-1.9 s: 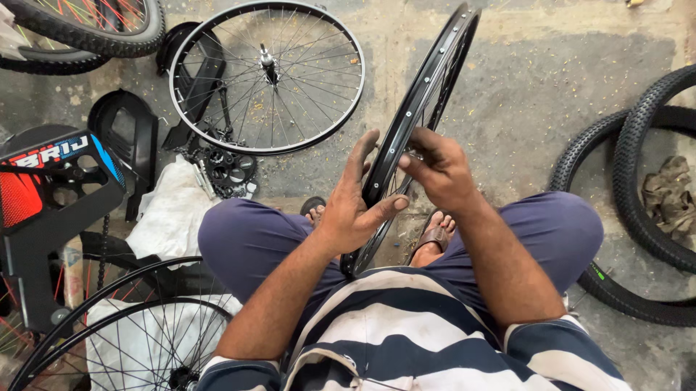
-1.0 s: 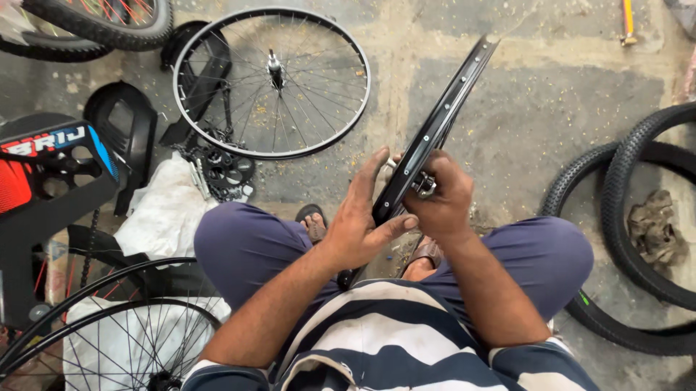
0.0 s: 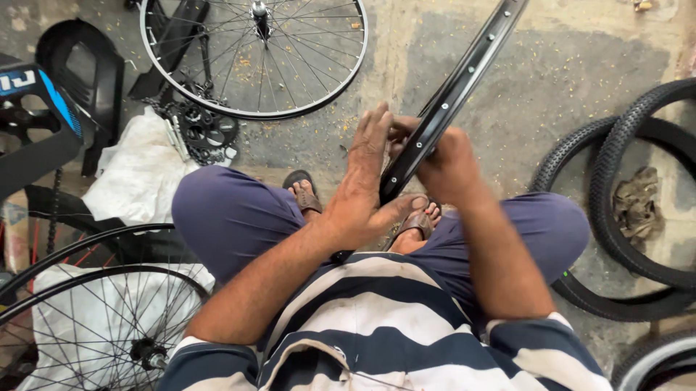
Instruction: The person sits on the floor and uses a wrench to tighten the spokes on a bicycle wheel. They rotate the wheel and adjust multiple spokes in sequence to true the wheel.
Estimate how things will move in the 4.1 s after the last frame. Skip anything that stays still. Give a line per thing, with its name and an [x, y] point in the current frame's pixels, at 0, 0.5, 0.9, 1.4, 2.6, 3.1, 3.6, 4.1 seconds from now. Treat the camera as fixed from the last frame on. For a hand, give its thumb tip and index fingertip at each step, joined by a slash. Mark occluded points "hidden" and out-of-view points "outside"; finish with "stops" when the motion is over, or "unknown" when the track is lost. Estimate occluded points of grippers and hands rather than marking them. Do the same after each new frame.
black bicycle wheel without tire: [430, 133] [420, 134] [422, 133] [428, 130] [411, 135] [416, 134] [410, 132] [406, 139]
small silver spoke wrench: [432, 149] [433, 147] [435, 150] [438, 156] [438, 113] [431, 134] [425, 155] [429, 153]
left hand: [422, 202]/[383, 115] [413, 195]/[374, 113] [414, 200]/[376, 115] [418, 198]/[381, 114] [375, 222]/[361, 168] [398, 196]/[384, 114] [408, 200]/[385, 121] [417, 195]/[392, 124]
right hand: [401, 148]/[394, 125] [407, 139]/[421, 114] [427, 156]/[429, 143] [411, 141]/[426, 126] [434, 112]/[436, 98] [423, 138]/[409, 120] [399, 170]/[409, 144] [396, 156]/[411, 131]

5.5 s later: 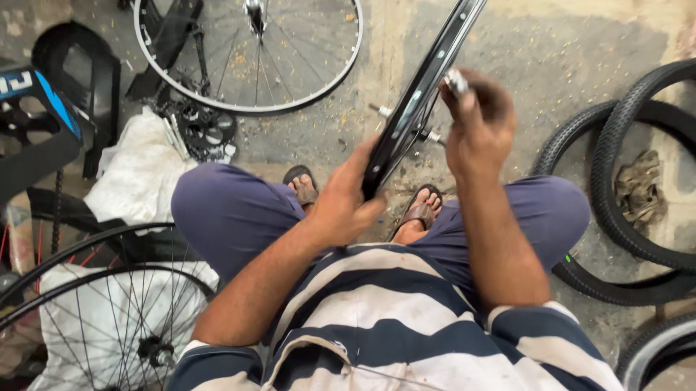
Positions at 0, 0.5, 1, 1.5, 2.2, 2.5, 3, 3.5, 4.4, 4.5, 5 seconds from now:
black bicycle wheel without tire: [411, 119] [427, 112] [423, 116] [425, 118] [439, 115] [437, 115] [431, 113] [426, 113] [422, 117] [425, 119] [422, 111]
left hand: [378, 198]/[375, 140] [414, 178]/[388, 95] [422, 180]/[382, 98] [418, 179]/[378, 96] [415, 180]/[382, 99] [411, 180]/[380, 103] [412, 176]/[377, 98] [420, 181]/[387, 103] [420, 185]/[379, 103] stops
right hand: [461, 100]/[464, 87] [428, 121]/[429, 100] [401, 126]/[424, 107] [402, 113]/[429, 118] [411, 128]/[425, 107] [388, 118]/[397, 88] [396, 126]/[416, 130] [438, 133]/[413, 99] [393, 130]/[390, 102] [432, 145]/[407, 109] [395, 102]/[424, 120]

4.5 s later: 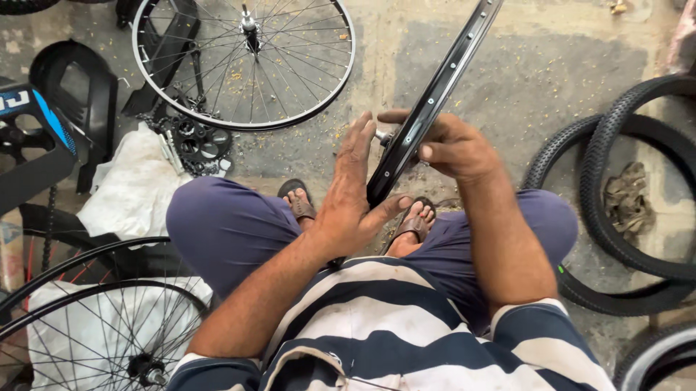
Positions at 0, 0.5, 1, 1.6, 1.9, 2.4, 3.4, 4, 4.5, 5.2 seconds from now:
black bicycle wheel without tire: [413, 136] [410, 129] [420, 142] [407, 136] [399, 137] stops
small silver spoke wrench: hidden hidden hidden [429, 134] [424, 142] [417, 156] [408, 160] [413, 156] hidden hidden
left hand: [409, 200]/[369, 122] [409, 195]/[367, 122] [414, 205]/[382, 128] [387, 225]/[372, 146] [376, 202]/[377, 124] [408, 205]/[371, 113] [403, 196]/[361, 113] stops
right hand: [421, 161]/[396, 126] [384, 120]/[413, 137] [434, 161]/[403, 130] [414, 149]/[435, 118] [399, 169]/[407, 153] [381, 147]/[399, 138] [384, 151]/[403, 142] [383, 142]/[407, 136] [406, 151]/[393, 126] [408, 144]/[397, 129]

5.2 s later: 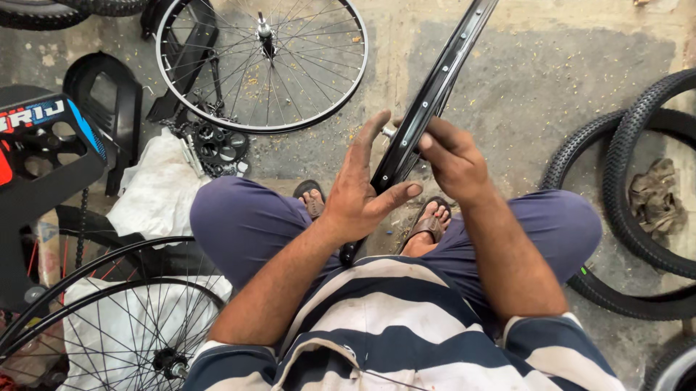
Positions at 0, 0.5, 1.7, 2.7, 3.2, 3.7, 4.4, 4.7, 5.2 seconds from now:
black bicycle wheel without tire: [413, 133] [411, 133] [414, 134] [412, 131] [411, 136] [422, 138] [428, 136] [431, 140] [444, 137]
left hand: [418, 192]/[377, 114] [415, 190]/[373, 115] [420, 194]/[378, 116] [410, 188]/[393, 111] [395, 148]/[409, 132] [387, 125]/[419, 128] [411, 131]/[428, 122] [411, 138]/[433, 132] [405, 125]/[449, 141]
right hand: [420, 142]/[410, 128] [405, 150]/[420, 136] [404, 163]/[400, 132] [421, 133]/[414, 118] [406, 156]/[417, 116] [416, 153]/[422, 119] [419, 147]/[431, 128] [418, 143]/[444, 141] [434, 163]/[435, 128]

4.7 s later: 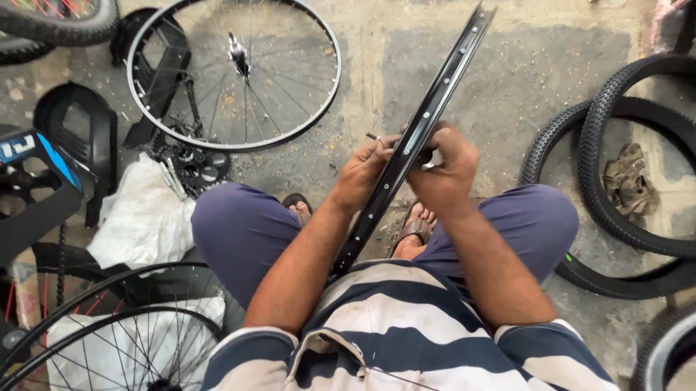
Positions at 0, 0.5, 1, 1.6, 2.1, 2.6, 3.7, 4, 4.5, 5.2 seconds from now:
black bicycle wheel without tire: [407, 147] [419, 144] [415, 149] [414, 145] [405, 145] [391, 148] [401, 142] [403, 141] [400, 143] [407, 146]
left hand: [388, 146]/[409, 138] [380, 135]/[425, 146] [389, 153]/[410, 146] [398, 149]/[413, 137] [372, 239]/[362, 192] [372, 208]/[362, 134] [397, 202]/[369, 136] [397, 204]/[371, 138] [394, 202]/[366, 139] [410, 207]/[383, 142]
right hand: [393, 152]/[418, 148] [411, 170]/[409, 136] [400, 149]/[424, 145] [402, 153]/[417, 137] [424, 139]/[428, 132] [397, 164]/[400, 151] [380, 165]/[383, 142] [377, 163]/[373, 141] [389, 168]/[378, 142] [418, 174]/[397, 143]

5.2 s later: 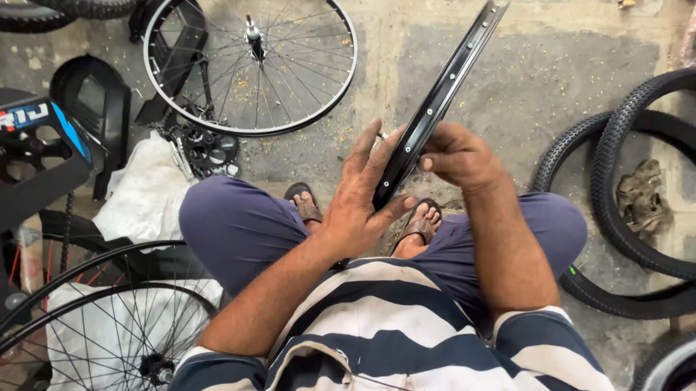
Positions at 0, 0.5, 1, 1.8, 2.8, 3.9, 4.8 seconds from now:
small silver spoke wrench: hidden hidden hidden [451, 92] [418, 150] hidden hidden
left hand: [413, 203]/[391, 134] [414, 201]/[392, 132] [411, 203]/[389, 131] [376, 208]/[379, 141] [402, 198]/[378, 125] [411, 203]/[392, 132] [405, 200]/[383, 132]
right hand: [424, 171]/[406, 138] [396, 151]/[387, 126] [407, 163]/[395, 139] [454, 111]/[464, 97] [400, 145]/[415, 140] [390, 127]/[388, 118] [421, 145]/[402, 122]

